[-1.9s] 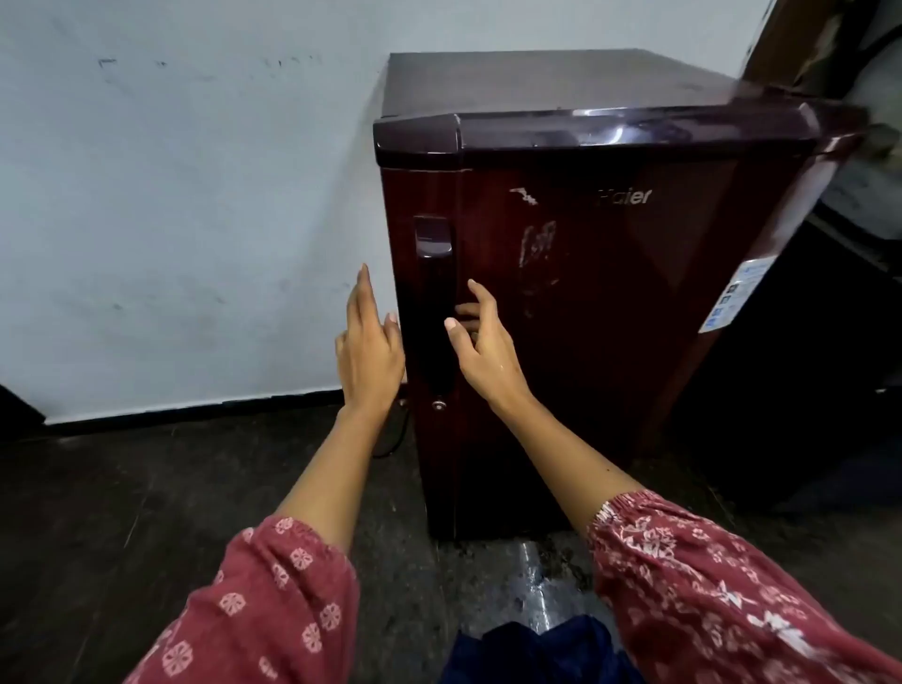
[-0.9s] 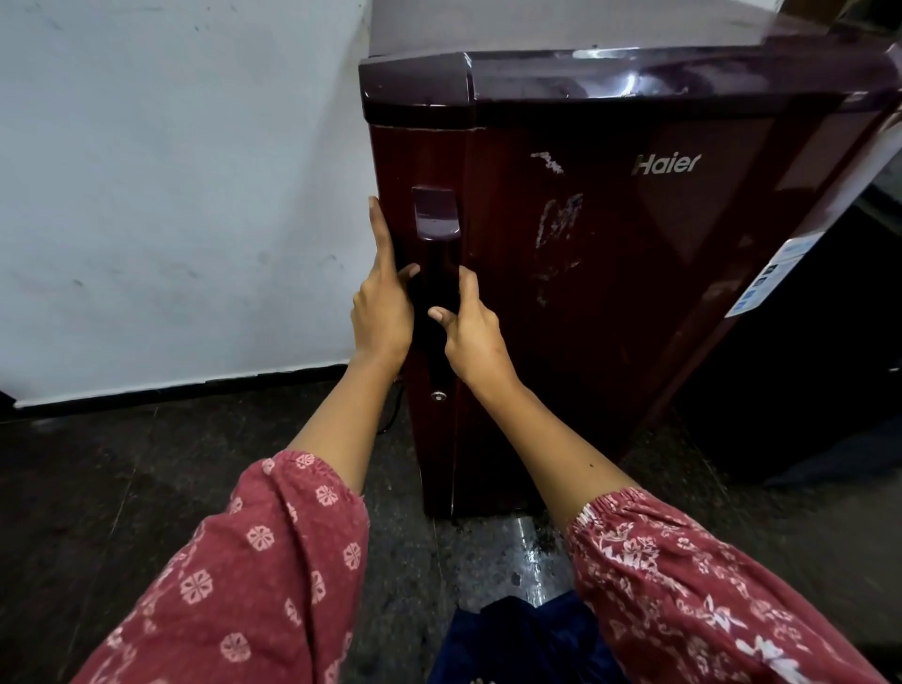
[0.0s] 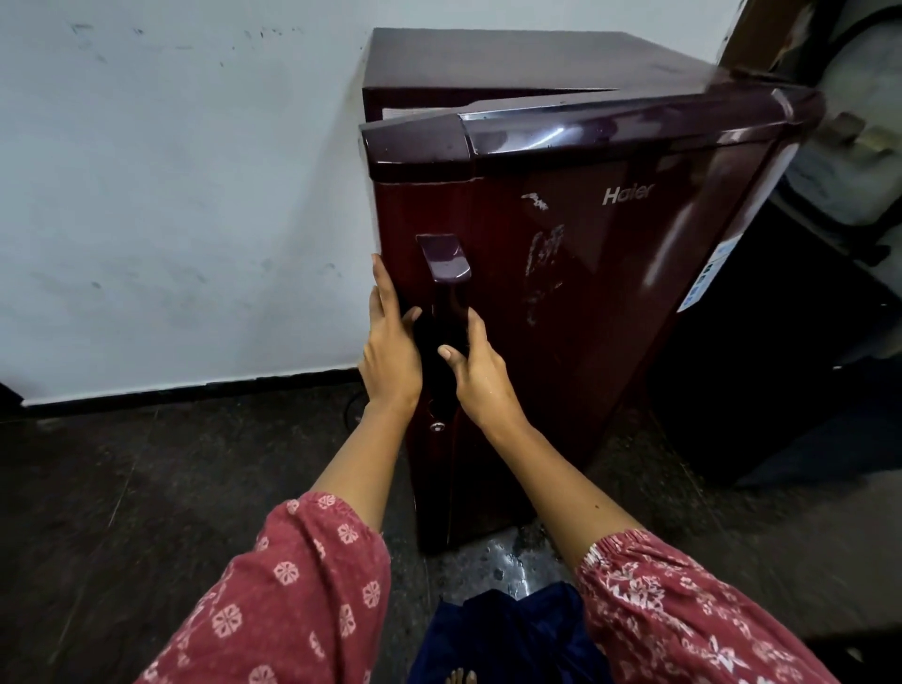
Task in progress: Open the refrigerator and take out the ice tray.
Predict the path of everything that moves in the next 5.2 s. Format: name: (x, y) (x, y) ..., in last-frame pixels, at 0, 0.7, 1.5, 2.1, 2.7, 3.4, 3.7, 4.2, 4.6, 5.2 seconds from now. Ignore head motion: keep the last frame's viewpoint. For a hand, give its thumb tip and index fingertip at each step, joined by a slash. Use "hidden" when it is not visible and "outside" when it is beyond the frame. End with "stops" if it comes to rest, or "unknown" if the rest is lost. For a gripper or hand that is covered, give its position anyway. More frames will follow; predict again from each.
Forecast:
maroon refrigerator door: (564, 303) (646, 409) (723, 467) (828, 485) (860, 483) (857, 458) (866, 455) (778, 389) stops
left hand: (411, 309)/(370, 256) (549, 457)/(509, 412) (694, 606)/(699, 539) (857, 681)/outside outside (773, 639)/(826, 568) (670, 549)/(697, 481) (541, 388)/(543, 332) (510, 301)/(506, 251) (499, 210)/(471, 175)
right hand: (442, 346)/(455, 301) (573, 541)/(673, 473) (732, 669)/(842, 610) outside outside outside/(873, 622) (730, 576)/(757, 515) (589, 398)/(612, 354) (556, 298)/(572, 261) (542, 208)/(559, 181)

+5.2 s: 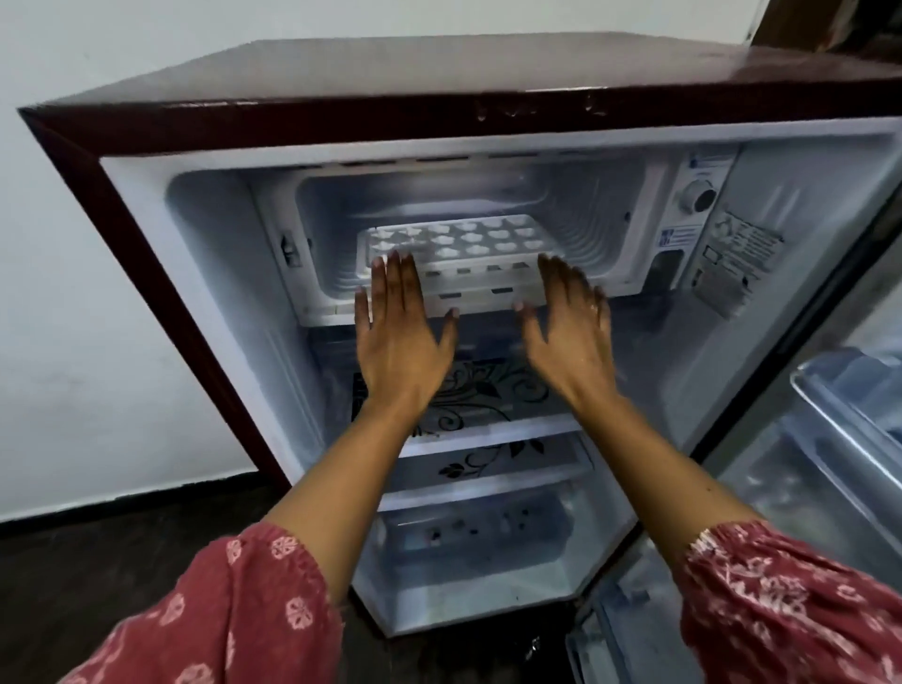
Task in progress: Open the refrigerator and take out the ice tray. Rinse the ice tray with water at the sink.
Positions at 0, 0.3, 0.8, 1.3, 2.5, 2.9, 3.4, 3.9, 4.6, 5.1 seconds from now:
white ice tray: (455, 244) (455, 244) (452, 242) (461, 252) (496, 569) outside outside hidden hidden hidden
left hand: (450, 305)/(397, 251) (443, 274)/(371, 228) (434, 266)/(391, 235) (434, 281)/(400, 245) (395, 642)/(380, 543) outside outside unknown
right hand: (522, 298)/(547, 251) (500, 266)/(541, 210) (490, 257)/(526, 224) (503, 276)/(542, 234) (661, 643)/(685, 542) outside unknown

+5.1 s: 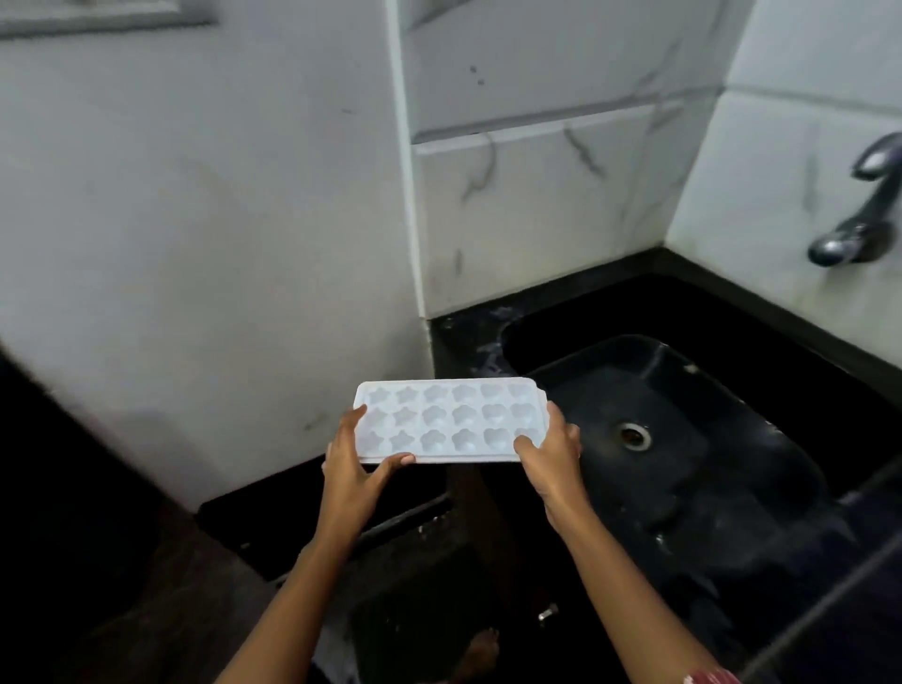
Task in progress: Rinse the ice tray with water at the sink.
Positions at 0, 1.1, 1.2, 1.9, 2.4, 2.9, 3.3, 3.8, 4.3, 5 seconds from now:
white ice tray: (451, 419) (706, 320) (714, 317) (716, 316) (723, 323) (729, 327) (740, 335) (751, 338) (732, 325) (747, 329)
left hand: (412, 451)/(366, 403) (656, 315)/(629, 281) (659, 307)/(640, 286) (663, 299)/(664, 289) (671, 303)/(673, 296) (677, 309)/(678, 298) (687, 316)/(690, 306) (697, 319)/(699, 309) (675, 316)/(676, 306) (682, 313)/(689, 313)
right hand: (522, 438)/(536, 398) (777, 370)/(815, 361) (786, 369)/(824, 360) (804, 259)/(844, 220) (821, 265)/(826, 235) (825, 275)/(826, 234) (824, 272)/(823, 234) (822, 268)/(817, 232) (753, 326)/(804, 312) (744, 326)/(776, 305)

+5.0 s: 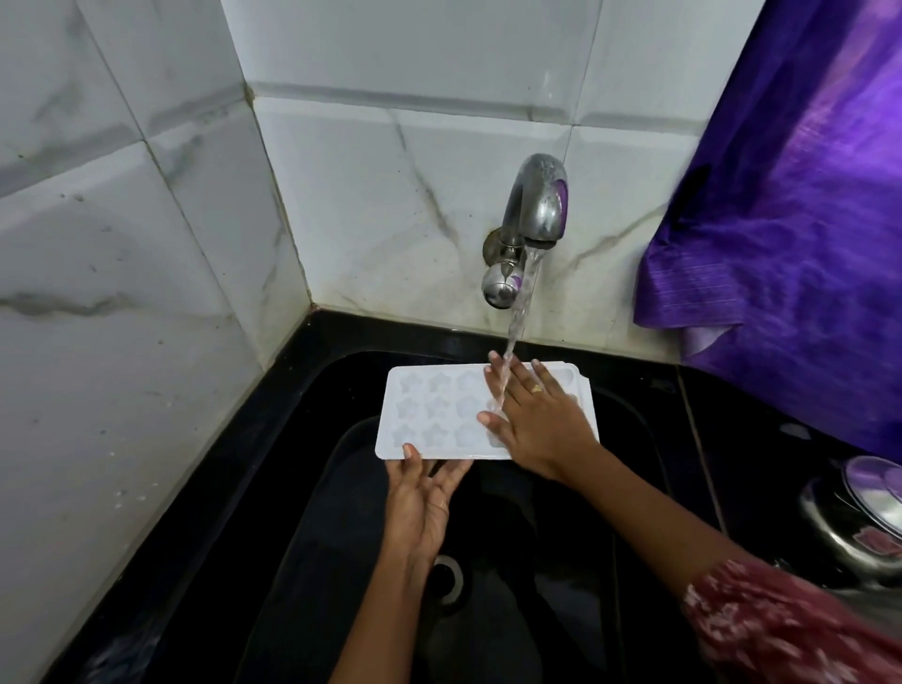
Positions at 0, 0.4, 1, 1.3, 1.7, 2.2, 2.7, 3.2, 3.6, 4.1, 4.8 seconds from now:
white ice tray: (486, 410) (465, 422) (483, 426) (494, 415) (453, 420) (422, 432) (410, 428) (452, 446) (508, 454) (510, 453) (415, 407)
left hand: (411, 438)/(413, 416) (380, 436)/(396, 423) (385, 432)/(403, 419) (400, 437)/(418, 417) (376, 450)/(387, 436) (347, 467)/(357, 458) (376, 441)/(382, 428) (422, 468)/(417, 433) (479, 477)/(475, 442) (482, 480)/(477, 442) (387, 430)/(384, 403)
right hand: (482, 411)/(491, 360) (462, 482)/(431, 451) (482, 351)/(469, 354) (386, 426)/(405, 370) (472, 400)/(472, 349) (497, 402)/(498, 376) (506, 471)/(494, 454) (549, 469)/(549, 429) (602, 475)/(604, 436) (597, 474)/(600, 429) (507, 417)/(498, 381)

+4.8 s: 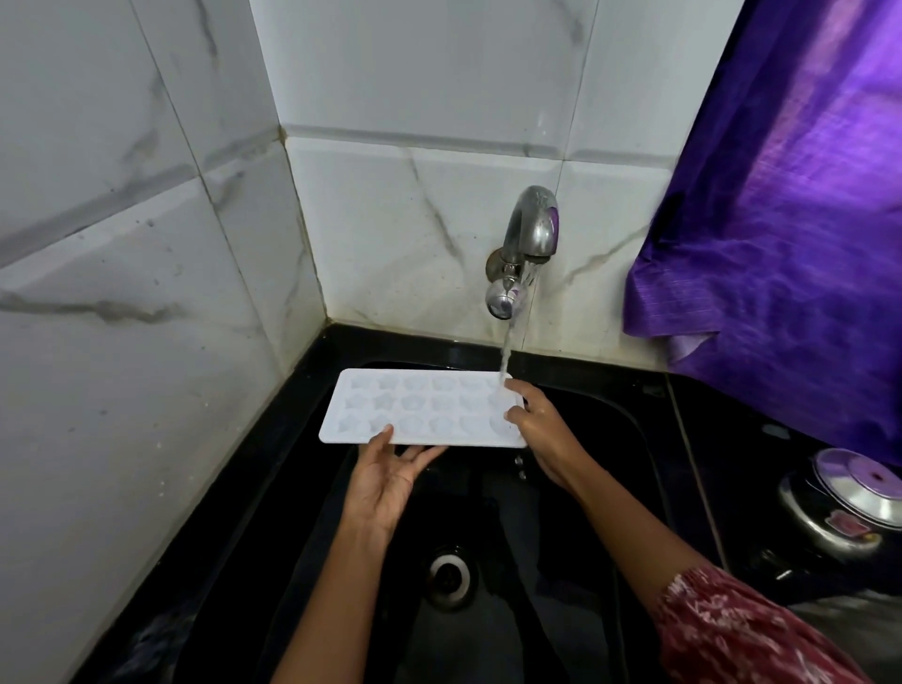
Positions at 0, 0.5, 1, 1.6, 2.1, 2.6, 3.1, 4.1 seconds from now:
white ice tray: (426, 408) (489, 416) (523, 441) (462, 457) (480, 456) (479, 456) (468, 455) (457, 456)
left hand: (402, 427)/(397, 405) (470, 434)/(467, 412) (502, 462)/(493, 430) (435, 478)/(431, 450) (449, 475)/(450, 449) (450, 476)/(446, 447) (424, 477)/(428, 452) (354, 433)/(371, 409)
right hand: (509, 417)/(501, 385) (573, 432)/(564, 398) (610, 456)/(601, 420) (533, 407)/(548, 370) (499, 304)/(491, 289) (518, 343)/(529, 317) (567, 435)/(559, 420) (525, 441)/(530, 414)

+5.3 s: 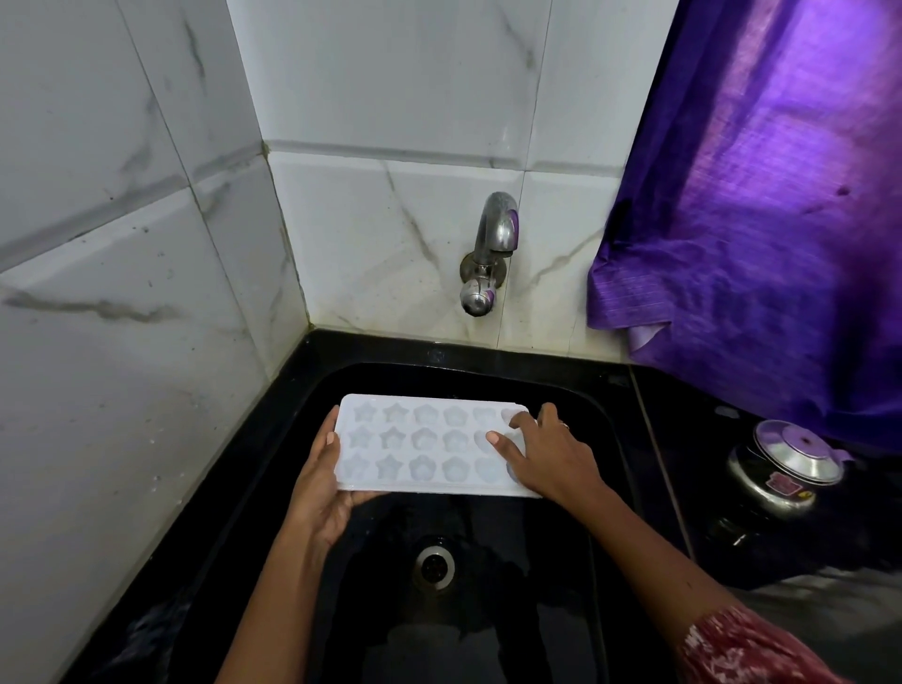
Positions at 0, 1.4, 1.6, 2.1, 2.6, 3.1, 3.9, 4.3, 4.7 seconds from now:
right hand: (490, 432)/(509, 415) (475, 425)/(482, 408) (476, 426)/(480, 409) (453, 427)/(460, 408) (456, 427)/(463, 412) (456, 416)/(464, 409) (429, 420)/(438, 408) (427, 419)/(432, 407) (404, 420)/(410, 399)

